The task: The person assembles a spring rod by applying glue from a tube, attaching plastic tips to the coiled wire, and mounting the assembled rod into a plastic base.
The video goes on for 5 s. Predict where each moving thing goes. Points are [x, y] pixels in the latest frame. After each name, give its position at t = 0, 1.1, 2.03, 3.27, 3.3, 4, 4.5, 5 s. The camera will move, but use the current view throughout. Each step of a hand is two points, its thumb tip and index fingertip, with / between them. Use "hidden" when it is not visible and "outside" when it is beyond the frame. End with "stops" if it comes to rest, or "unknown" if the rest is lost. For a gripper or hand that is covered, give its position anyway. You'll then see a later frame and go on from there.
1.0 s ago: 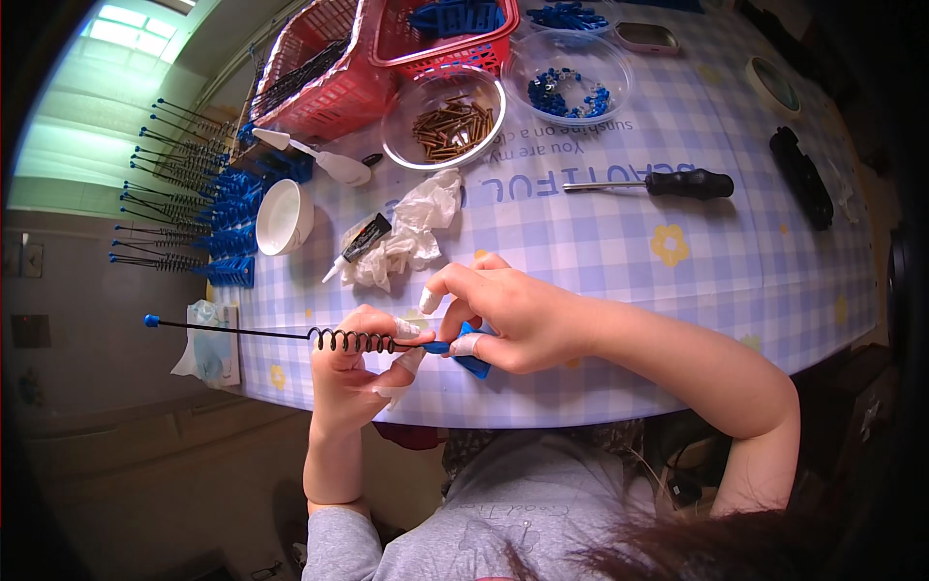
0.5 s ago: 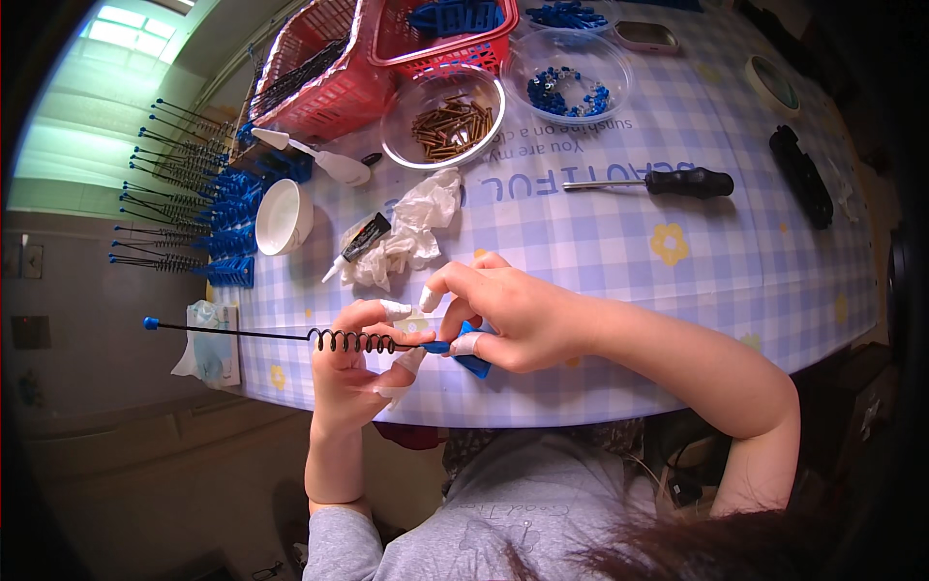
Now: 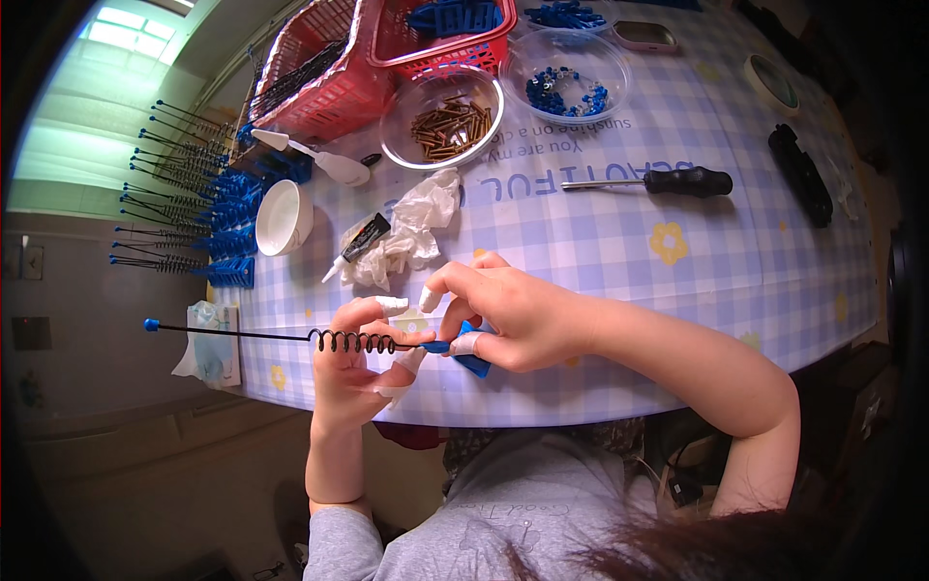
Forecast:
black coiled spring rod with blue tip and base: [343, 341] [346, 346] [345, 358] [347, 370] [347, 370] [479, 205] hidden [739, 7]
left hand: [415, 359]/[383, 303] [419, 361]/[385, 304] [417, 357]/[392, 314] [430, 361]/[369, 306] [430, 360]/[369, 305] [372, 346]/[302, 281] [433, 274]/[390, 210] [420, 269]/[383, 213]
right hand: [470, 348]/[438, 303] [473, 344]/[439, 302] [480, 342]/[438, 309] [474, 343]/[440, 309] [475, 342]/[440, 309] [507, 258]/[498, 172] [780, 84]/[794, 64] [734, 61]/[743, 42]

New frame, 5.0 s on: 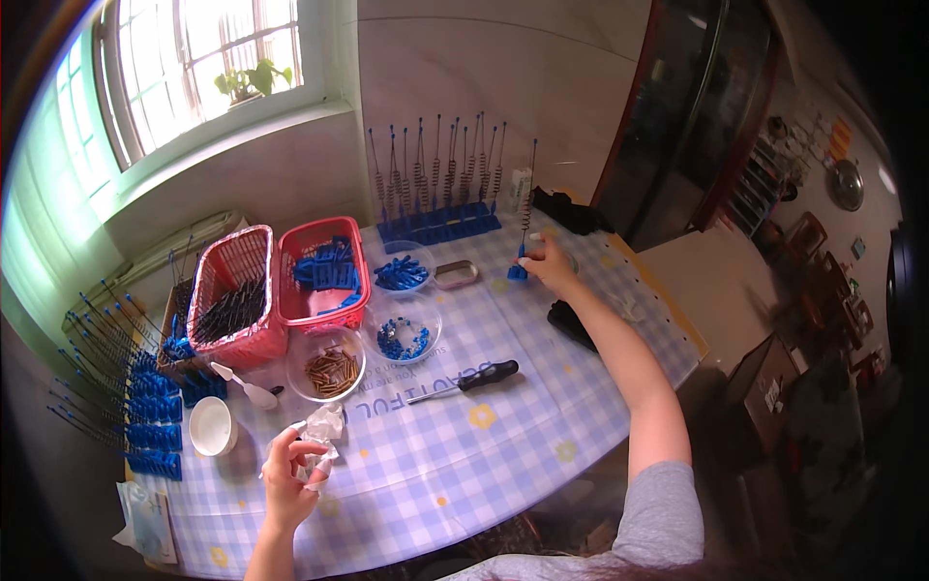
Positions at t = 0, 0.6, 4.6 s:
roll of tape: [559, 256] [586, 254] [586, 254]
right hand: [522, 261]/[531, 239] [526, 260]/[533, 235] [604, 338]/[619, 295]

